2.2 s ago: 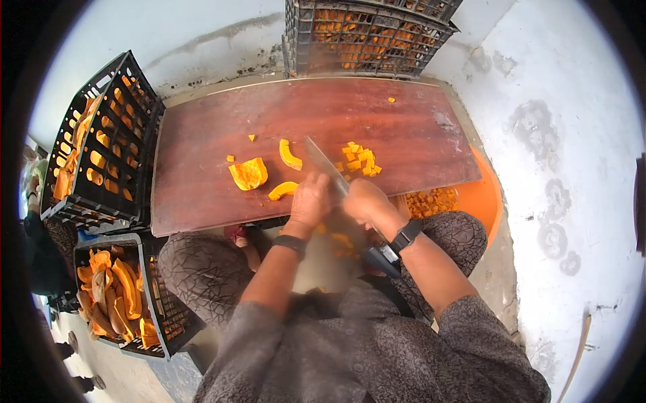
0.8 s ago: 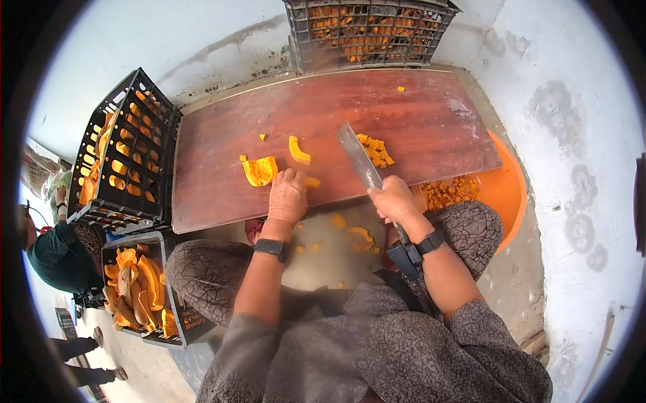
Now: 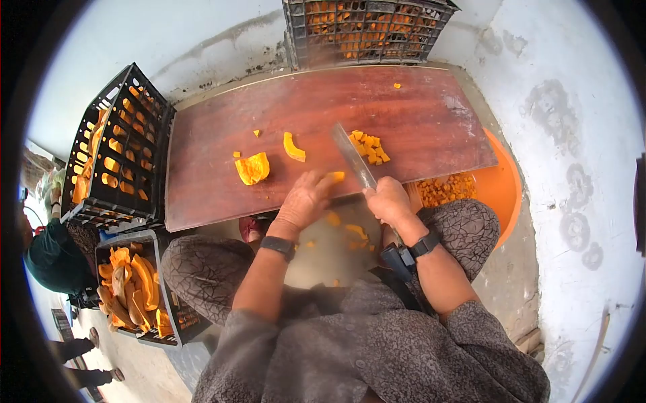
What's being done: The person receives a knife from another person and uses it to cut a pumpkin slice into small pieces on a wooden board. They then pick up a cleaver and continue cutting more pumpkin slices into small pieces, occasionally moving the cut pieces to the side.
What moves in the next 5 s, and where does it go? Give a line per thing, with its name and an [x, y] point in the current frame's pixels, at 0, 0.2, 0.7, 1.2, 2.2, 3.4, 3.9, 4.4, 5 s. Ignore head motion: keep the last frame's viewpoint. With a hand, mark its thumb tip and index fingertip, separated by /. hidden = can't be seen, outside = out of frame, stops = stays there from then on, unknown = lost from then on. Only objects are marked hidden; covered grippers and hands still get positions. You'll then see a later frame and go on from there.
steel cleaver: [357, 164] [356, 164] [352, 165] [352, 166] [352, 158] [336, 157] [354, 153] [348, 164] [338, 164]
left hand: [327, 204]/[333, 177] [331, 195]/[336, 176] [327, 183]/[329, 171] stops
right hand: [365, 189]/[376, 200] [364, 189]/[375, 197] [364, 193]/[378, 198] [368, 194]/[380, 197] [361, 185]/[371, 198] [359, 188]/[359, 193] [362, 182]/[370, 197] [363, 193]/[372, 199] [361, 191]/[366, 200]

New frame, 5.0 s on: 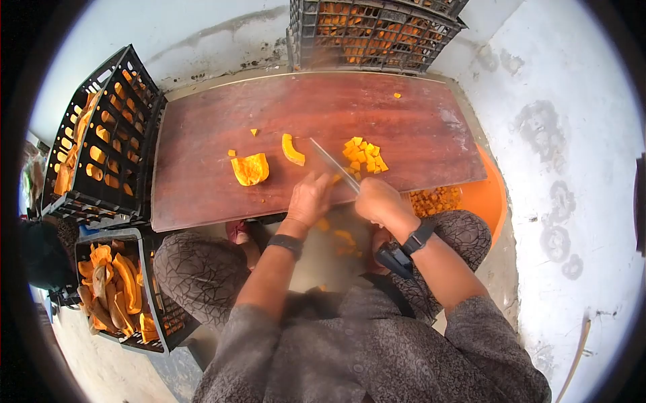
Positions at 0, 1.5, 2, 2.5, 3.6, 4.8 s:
steel cleaver: [341, 170] [342, 175] [341, 172] [351, 169] [335, 174] [340, 188]
left hand: [327, 188]/[327, 182] [324, 188]/[332, 176] [328, 191]/[330, 178] [327, 190]/[330, 179] [326, 188]/[328, 181] [288, 165]/[292, 145]
right hand: [363, 199]/[367, 208] [364, 204]/[369, 212] [365, 203]/[366, 209] [357, 198]/[364, 212] [356, 205]/[362, 215] [351, 212]/[362, 225]

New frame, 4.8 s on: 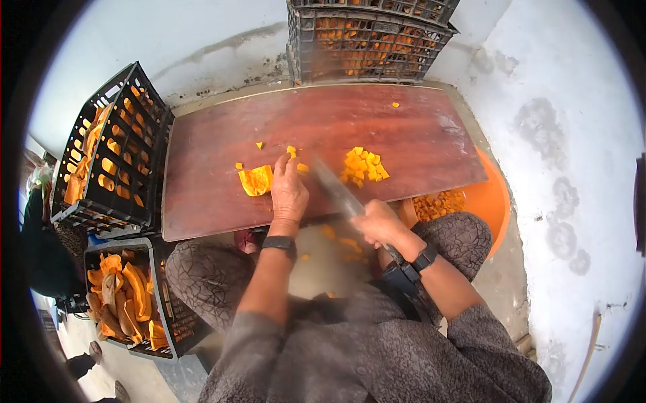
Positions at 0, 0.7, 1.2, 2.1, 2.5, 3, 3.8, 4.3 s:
steel cleaver: [342, 195] [364, 175] [357, 179] [352, 180] [341, 184] [342, 185] [336, 171] [341, 175]
curved pumpkin slice: [295, 160] [298, 164] [306, 184] [322, 190] [324, 191] [326, 191] stops
left hand: [293, 175]/[295, 157] [301, 172]/[303, 157] [306, 190]/[306, 174] [311, 197]/[319, 184] [319, 197]/[321, 187] [321, 199]/[316, 194] [318, 198]/[316, 195] [323, 195]/[322, 190]
right hand: [354, 218]/[365, 230] [373, 199]/[383, 209] [366, 202]/[377, 209] [363, 207]/[372, 212] [355, 212]/[367, 213] [361, 210]/[368, 214] [349, 196]/[357, 202] [355, 201]/[366, 206]

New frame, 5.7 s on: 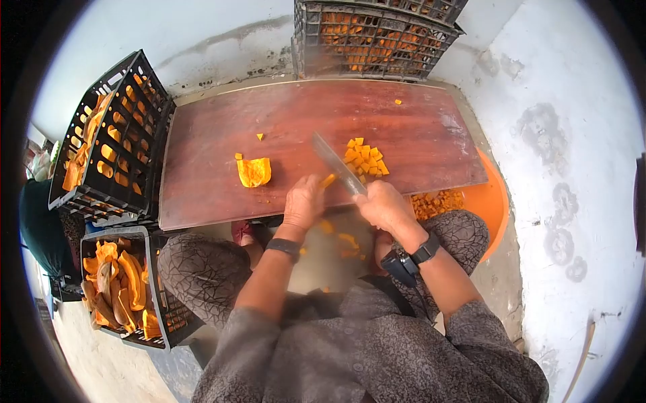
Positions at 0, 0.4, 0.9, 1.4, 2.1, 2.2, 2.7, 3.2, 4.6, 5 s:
steel cleaver: [342, 169] [342, 175] [331, 167] [340, 167] [335, 175] [331, 175] [338, 167] [337, 179] [377, 156] [408, 164]
left hand: [321, 189]/[320, 180] [321, 191]/[319, 184] [322, 191]/[322, 184] [322, 190]/[321, 183] [323, 191]/[321, 185] [322, 191]/[321, 186] [320, 191]/[321, 183] [320, 191]/[323, 183] [329, 193]/[323, 175] [349, 192]/[335, 152]
right hand: [357, 196]/[368, 202] [360, 203]/[368, 206] [350, 192]/[358, 199] [352, 191]/[362, 203] [356, 208]/[359, 214] [352, 201]/[361, 209] [349, 192]/[359, 203] [353, 204]/[365, 214] [375, 179]/[376, 187] [402, 176]/[400, 185]

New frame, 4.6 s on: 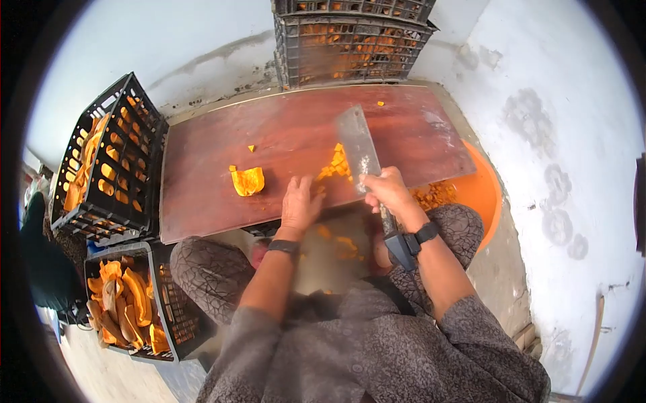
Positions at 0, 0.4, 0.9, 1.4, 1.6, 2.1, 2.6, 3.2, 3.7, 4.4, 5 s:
steel cleaver: [361, 154] [391, 159] [395, 174] [388, 176] [383, 174] [373, 171] [370, 168] [368, 166] [428, 182] [463, 198] [390, 181]
pile of diced pumpkin: [338, 164] [338, 164] [338, 164] [360, 157] [362, 157] [366, 156] [366, 156] [365, 156] [430, 171] hidden hidden
left hand: [320, 195]/[313, 178] [339, 192]/[322, 155] [354, 182]/[338, 145] [364, 164]/[351, 141] [365, 158]/[356, 140] [364, 151]/[359, 142] [361, 148]/[358, 144] [354, 143]/[355, 145] [416, 150]/[418, 154] [414, 187]/[410, 185] [375, 167]/[361, 149]
right hand: [362, 176]/[364, 184] [387, 170]/[387, 180] [397, 178]/[392, 187] [388, 183]/[382, 189] [383, 181]/[377, 188] [364, 176]/[360, 185] [357, 176]/[351, 186] [358, 176]/[352, 187] [414, 191]/[407, 200] [457, 206]/[450, 211] [387, 199]/[383, 205]

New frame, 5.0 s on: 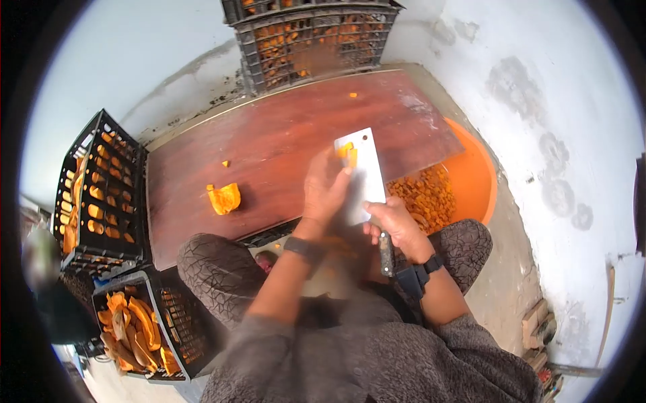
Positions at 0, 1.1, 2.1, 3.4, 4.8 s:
steel cleaver: [364, 180] [326, 185] stops
large pumpkin chunk: [225, 198] [225, 198] [227, 195] [223, 205] [238, 196]
left hand: [347, 168]/[330, 150] [287, 208]/[277, 196] [232, 202]/[222, 195] [280, 226]/[270, 205] [249, 203]/[229, 189]
right hand: [363, 201]/[361, 207] [326, 197]/[325, 203] [319, 202]/[330, 205] [323, 195]/[326, 201] [322, 200]/[321, 205]

